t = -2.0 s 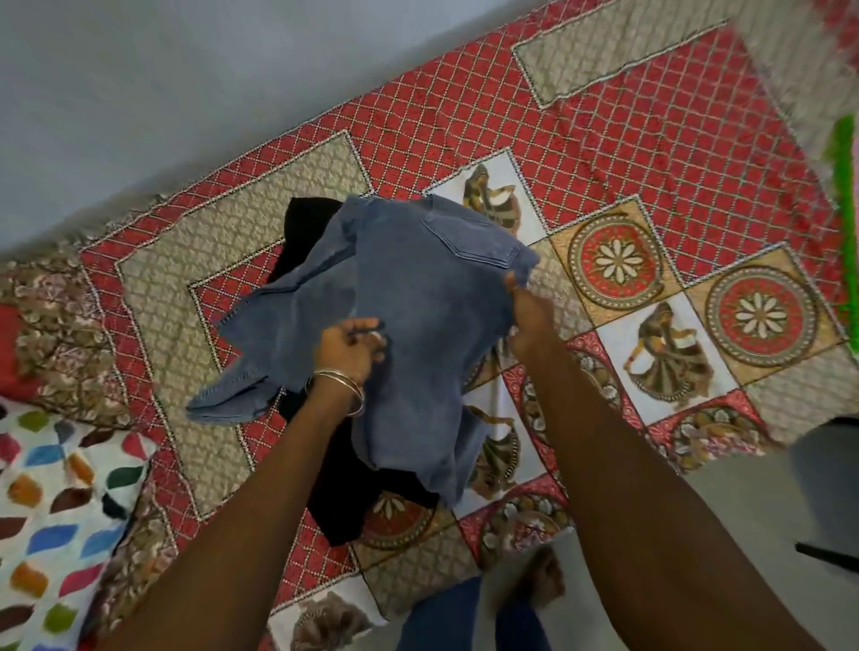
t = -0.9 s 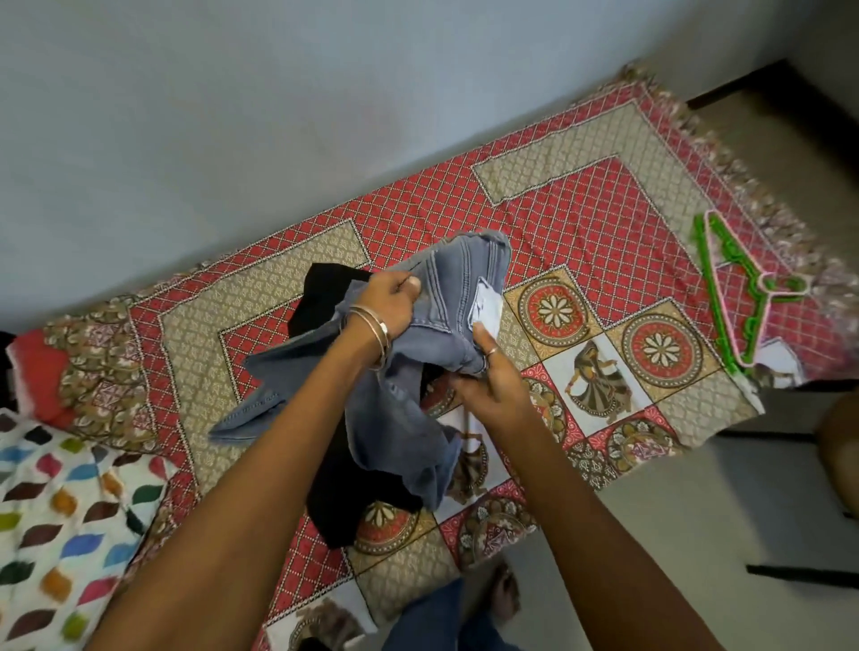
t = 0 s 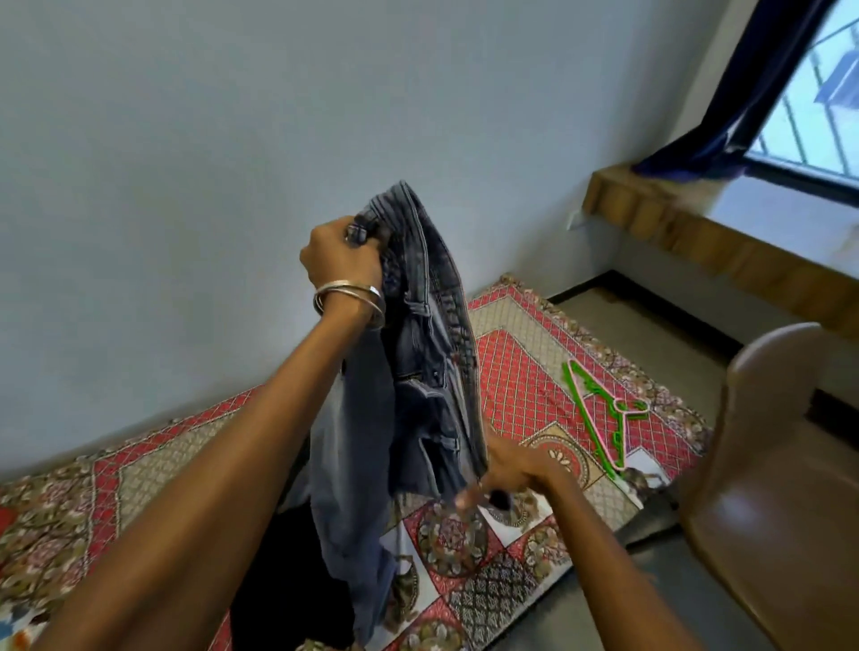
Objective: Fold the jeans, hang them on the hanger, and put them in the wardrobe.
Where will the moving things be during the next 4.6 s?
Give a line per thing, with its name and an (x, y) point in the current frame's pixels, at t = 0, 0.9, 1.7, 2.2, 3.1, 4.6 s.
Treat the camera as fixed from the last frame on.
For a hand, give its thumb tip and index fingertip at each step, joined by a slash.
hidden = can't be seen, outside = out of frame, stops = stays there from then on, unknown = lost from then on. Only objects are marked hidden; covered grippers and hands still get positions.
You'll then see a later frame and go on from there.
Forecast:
blue-grey jeans: (392, 396) (420, 330) (457, 264) (459, 256) (467, 261) (420, 460)
left hand: (378, 231)/(377, 240) (398, 146)/(374, 162) outside/(462, 11) (547, 26)/outside outside (285, 462)/(258, 488)
right hand: (454, 503)/(460, 406) (509, 178)/(517, 175) outside (491, 72)/outside (490, 316)/(504, 306) (430, 558)/(429, 556)

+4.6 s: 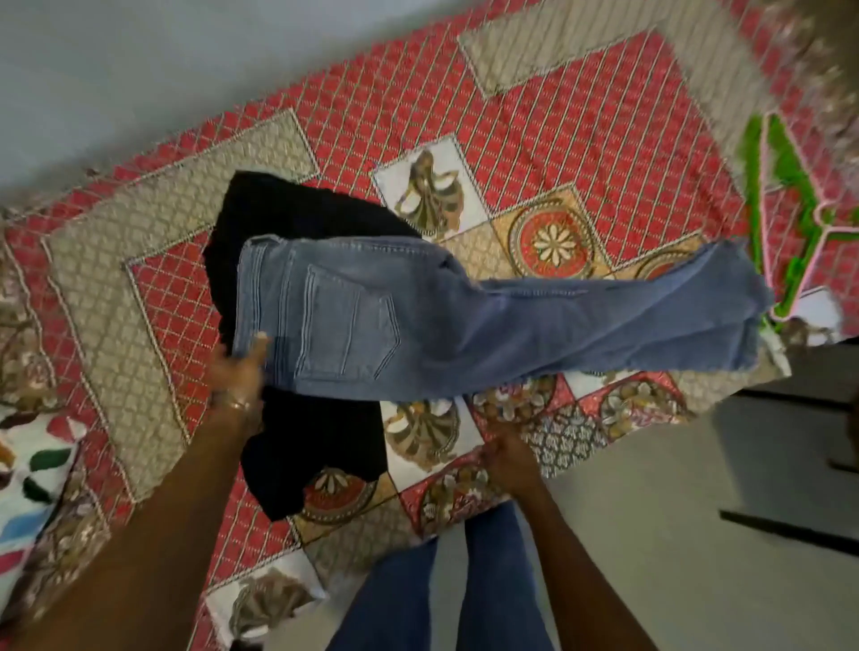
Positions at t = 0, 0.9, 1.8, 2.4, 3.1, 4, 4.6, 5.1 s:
blue-grey jeans: (476, 322) (504, 339) (510, 333) (530, 347) (518, 349) (516, 360) (542, 352) (525, 366)
left hand: (261, 321)/(233, 344) (571, 364)/(578, 348) (575, 341)/(564, 328) (570, 398)/(573, 388) (454, 253)/(432, 255) (557, 383)/(550, 374) (560, 369)/(531, 311) (533, 335)/(527, 317)
right hand: (477, 453)/(476, 447) (653, 336)/(658, 342) (650, 362)/(652, 366) (728, 379)/(746, 358) (632, 409)/(645, 399) (651, 361)/(633, 363) (713, 350)/(716, 339) (686, 388)/(677, 387)

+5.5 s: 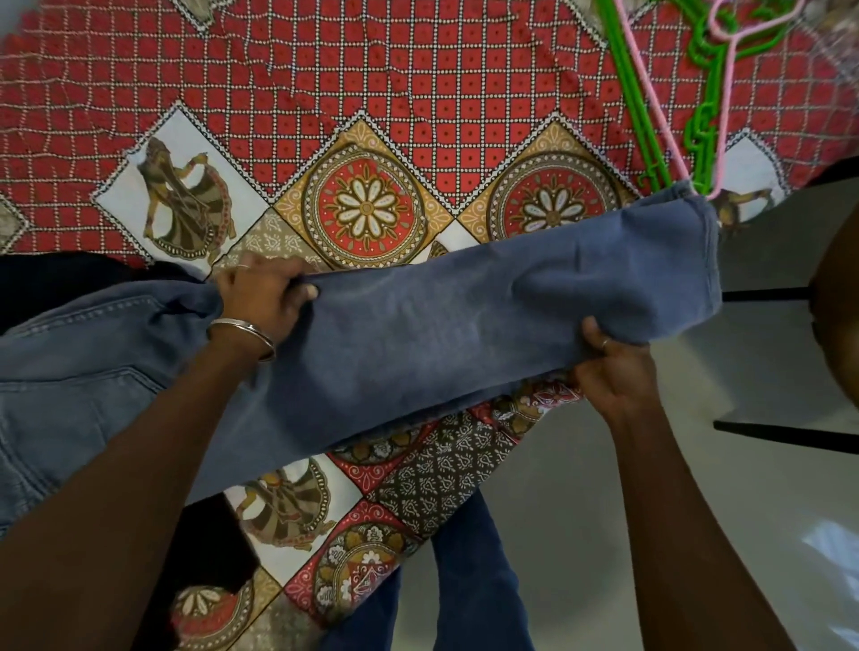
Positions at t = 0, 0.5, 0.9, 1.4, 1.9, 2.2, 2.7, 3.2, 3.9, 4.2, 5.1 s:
blue-grey jeans: (349, 360) (358, 355) (370, 355) (373, 364) (312, 399) (142, 425) (107, 433) (140, 423) (388, 318) (418, 295) (428, 298)
left hand: (311, 283)/(303, 273) (428, 410)/(430, 331) (437, 406)/(458, 343) (467, 416)/(487, 361) (282, 392)/(300, 391) outside outside outside (275, 340)/(207, 274) (405, 379)/(420, 284) (491, 215)/(499, 218)
right hand: (579, 319)/(582, 300) (649, 271)/(654, 259) (584, 323)/(581, 339) (572, 323)/(581, 318) (493, 332)/(540, 284) (177, 526)/(91, 497) (226, 451)/(261, 403) (319, 404)/(335, 391) (501, 344)/(569, 303) (455, 354)/(492, 304) (688, 199)/(687, 197)

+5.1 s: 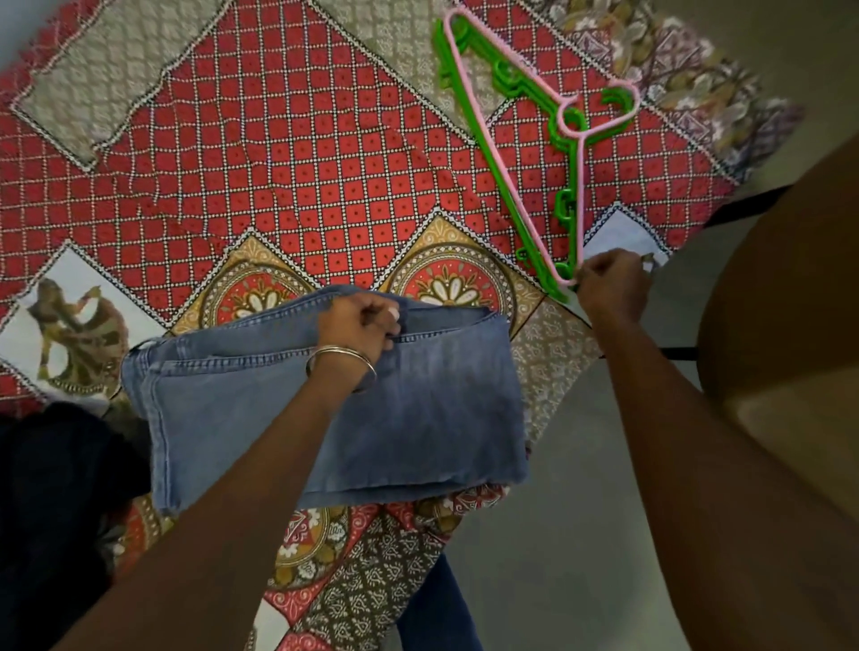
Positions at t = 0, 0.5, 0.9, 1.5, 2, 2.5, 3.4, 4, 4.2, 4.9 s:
blue-grey jeans: (336, 400) (336, 400) (336, 400) (336, 400) (338, 397) (285, 383) (290, 375) (263, 386) (241, 394) (256, 387)
pink plastic hanger: (540, 141) (564, 178) (401, 345) (256, 505) (286, 473) (268, 511) (365, 417) (298, 426) (276, 422) (302, 385)
left hand: (388, 311)/(396, 312) (391, 320)/(397, 321) (352, 346)/(360, 330) (238, 447)/(257, 423) (263, 430)/(269, 419) (240, 474)/(276, 454) (241, 367)/(249, 366) (111, 403)/(89, 402) (240, 421)/(216, 361) (265, 478)/(250, 357)
right hand: (582, 268)/(583, 266) (572, 308)/(575, 304) (475, 471)/(469, 480) (415, 526)/(434, 516) (466, 468)/(481, 472) (314, 551)/(309, 484) (429, 398)/(416, 401) (389, 401)/(377, 389) (379, 397)/(368, 403) (392, 378)/(374, 389)

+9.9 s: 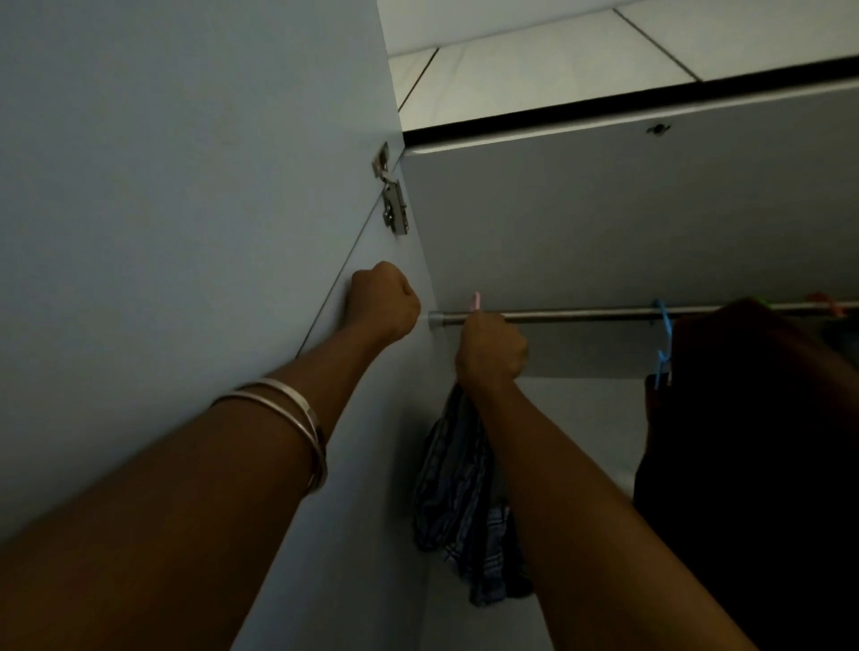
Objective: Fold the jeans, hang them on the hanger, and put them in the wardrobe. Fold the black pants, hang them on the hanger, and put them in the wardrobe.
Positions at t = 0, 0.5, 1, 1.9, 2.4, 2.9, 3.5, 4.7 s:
blue-grey jeans: (463, 497) (451, 500) (439, 481) hidden hidden hidden hidden hidden
pink plastic hanger: (474, 322) (455, 335) (450, 347) hidden hidden hidden hidden hidden
left hand: (407, 298)/(409, 309) (415, 304)/(418, 315) (391, 352)/(383, 357) unknown
right hand: (485, 334)/(482, 324) (428, 329)/(443, 323) (447, 345)/(439, 344) unknown

